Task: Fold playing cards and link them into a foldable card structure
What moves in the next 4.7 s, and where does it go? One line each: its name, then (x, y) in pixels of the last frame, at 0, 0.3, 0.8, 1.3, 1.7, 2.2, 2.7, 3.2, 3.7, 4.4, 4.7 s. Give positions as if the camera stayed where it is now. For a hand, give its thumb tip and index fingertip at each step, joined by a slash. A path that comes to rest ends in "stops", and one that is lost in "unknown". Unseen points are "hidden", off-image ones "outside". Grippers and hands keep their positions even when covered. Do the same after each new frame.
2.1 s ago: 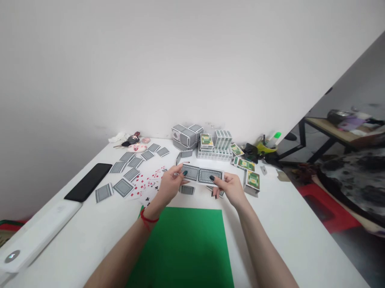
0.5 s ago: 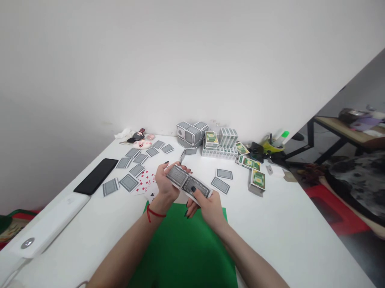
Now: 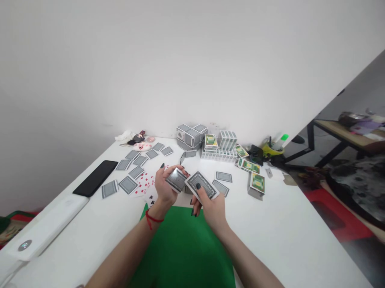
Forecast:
folded grey-backed playing card: (202, 186) (207, 180) (205, 183) (199, 190) (196, 190) (204, 176) (196, 188) (195, 186) (201, 181) (206, 174) (211, 176)
folded grey-backed playing card: (177, 180) (183, 193) (184, 197) (182, 198) (181, 199) (188, 172) (180, 179) (179, 179) (190, 175) hidden hidden
left hand: (167, 166)/(182, 169) (176, 162)/(200, 186) (187, 166)/(201, 196) (188, 167)/(203, 198) (189, 169)/(203, 200) (168, 151)/(193, 158) (177, 159)/(175, 168) (174, 158)/(176, 170) (193, 172)/(195, 170) (203, 177)/(202, 184) (198, 182)/(198, 186)
right hand: (199, 185)/(195, 201) (206, 181)/(212, 198) (205, 185)/(212, 198) (201, 194)/(210, 202) (199, 195)/(208, 205) (200, 177)/(205, 195) (189, 188)/(192, 207) (192, 188)/(188, 205) (199, 184)/(197, 196) (213, 177)/(208, 181) (211, 176)/(212, 185)

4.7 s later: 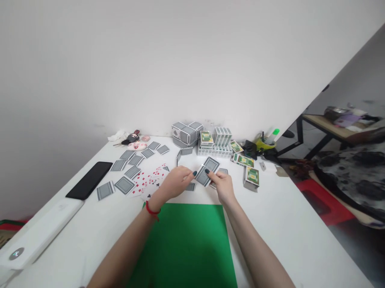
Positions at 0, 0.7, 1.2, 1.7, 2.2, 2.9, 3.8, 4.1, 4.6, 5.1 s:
folded grey-backed playing card: (208, 171) (206, 180) (202, 173) (201, 174) (204, 175) (204, 178) (206, 176) (207, 175) stops
grey-backed playing card with black pips: hidden hidden hidden hidden hidden hidden (169, 175) (168, 160) (186, 167) (185, 167)
left hand: (196, 177)/(196, 182) (182, 173)/(183, 174) (181, 171)/(184, 173) (180, 173)/(184, 177) (181, 179)/(184, 182) (183, 176)/(186, 178) (166, 174)/(166, 177) (167, 160)/(170, 161) (183, 172)/(194, 167) (185, 169)/(189, 165)
right hand: (208, 171)/(210, 180) (204, 187)/(205, 182) (203, 179)/(200, 175) (202, 180)/(198, 176) (201, 181)/(201, 176) (201, 183)/(200, 179) (206, 181)/(205, 175) (208, 180)/(206, 175) stops

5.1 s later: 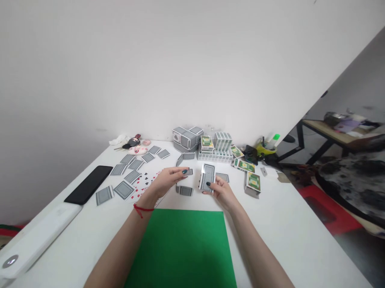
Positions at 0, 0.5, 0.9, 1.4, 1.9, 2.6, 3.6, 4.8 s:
folded grey-backed playing card: (208, 178) (207, 179) (207, 178) (206, 178) (208, 176) (208, 176) (216, 178) (218, 176)
grey-backed playing card with black pips: (186, 172) (187, 179) (188, 177) (190, 181) (193, 179) (193, 179) (202, 182) (202, 178)
left hand: (185, 174)/(189, 170) (188, 181)/(190, 162) (187, 179)/(190, 164) (188, 182)/(194, 167) (192, 176)/(191, 164) (197, 175)/(199, 181) (182, 186)/(182, 189) (181, 183)/(181, 189)
right hand: (209, 185)/(207, 178) (208, 185)/(205, 178) (209, 185)/(206, 179) (207, 185)/(204, 176) (207, 180)/(206, 178) (207, 179)/(208, 179) (213, 183)/(214, 178) (214, 180)/(215, 174)

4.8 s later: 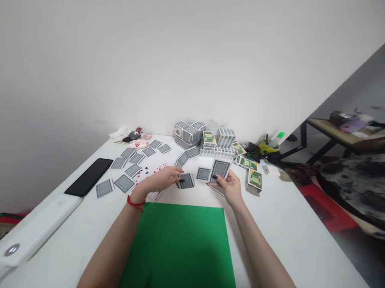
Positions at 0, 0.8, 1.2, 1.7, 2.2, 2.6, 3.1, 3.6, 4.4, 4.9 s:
folded grey-backed playing card: (220, 173) (214, 175) (210, 177) (208, 178) (207, 179) (207, 179) (206, 179) (207, 180) (205, 181) (219, 178)
chain of linked folded cards: (180, 163) (181, 163) (181, 161) (190, 162) stops
grey-backed playing card with black pips: (203, 174) (199, 179) (197, 181) (198, 182) (198, 183) (197, 183) (196, 183) (197, 183) (195, 183) (203, 181)
left hand: (182, 178)/(182, 184) (183, 177)/(183, 183) (184, 176)/(186, 181) (189, 176)/(191, 179) (191, 180)/(192, 181) (191, 180)/(191, 181) (191, 180)/(191, 182) (191, 180)/(191, 182) (191, 180)/(191, 182) (188, 183)/(193, 174)
right hand: (216, 176)/(217, 170) (211, 179)/(212, 173) (207, 181)/(208, 175) (205, 182)/(204, 177) (205, 184)/(204, 177) (204, 183)/(203, 177) (204, 183)/(204, 178) (204, 184)/(205, 182) (201, 184)/(201, 181) (211, 183)/(212, 178)

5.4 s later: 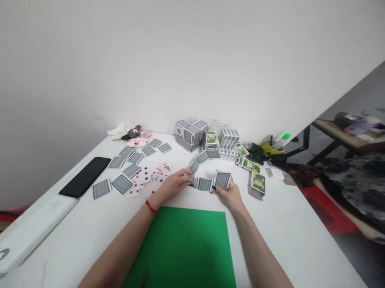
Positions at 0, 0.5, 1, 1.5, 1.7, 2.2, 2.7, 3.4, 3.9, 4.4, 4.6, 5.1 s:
folded grey-backed playing card: (222, 181) (221, 181) (219, 182) (217, 184) (218, 185) (220, 182) (217, 186) (217, 187) (219, 188) (221, 186) (219, 189) (219, 189)
chain of linked folded cards: (193, 166) (184, 161) (184, 162) (184, 160) (176, 163) (170, 163) stops
left hand: (189, 182)/(193, 185) (192, 180)/(198, 178) (193, 182)/(199, 176) (186, 182)/(190, 178) (187, 186)/(189, 187) (190, 182)/(191, 184) stops
right hand: (215, 188)/(216, 182) (213, 189)/(214, 184) (212, 190)/(213, 185) (209, 189)/(212, 186) (211, 189)/(212, 186) (211, 186)/(212, 184) (208, 188)/(210, 185) (209, 188)/(210, 187) stops

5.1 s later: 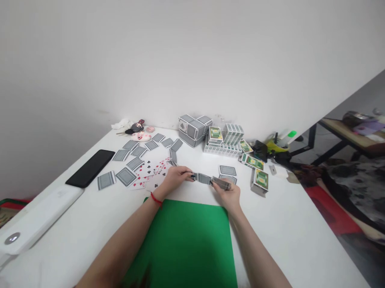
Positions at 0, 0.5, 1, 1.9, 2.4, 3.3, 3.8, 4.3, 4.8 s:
folded grey-backed playing card: (221, 184) (220, 183) (220, 181) (216, 184) (212, 182) (203, 182) (201, 175) (206, 181) (208, 181)
grey-backed playing card with black pips: (204, 179) (204, 179) (203, 182) (201, 189) (200, 189) (198, 186) (197, 181) (198, 188) (196, 186)
left hand: (192, 174)/(193, 176) (193, 175)/(194, 178) (194, 179)/(195, 181) (192, 185)/(197, 189) (193, 185)/(196, 190) (197, 182)/(200, 186) (195, 178)/(197, 183) (196, 188)/(193, 186) (198, 187)/(191, 183)
right hand: (214, 182)/(215, 182) (214, 183)/(214, 182) (211, 184)/(213, 182) (206, 190)/(209, 190) (205, 190)/(207, 178) (201, 189)/(205, 169) (206, 186)/(200, 178) (209, 185)/(209, 178) (206, 185)/(204, 182)

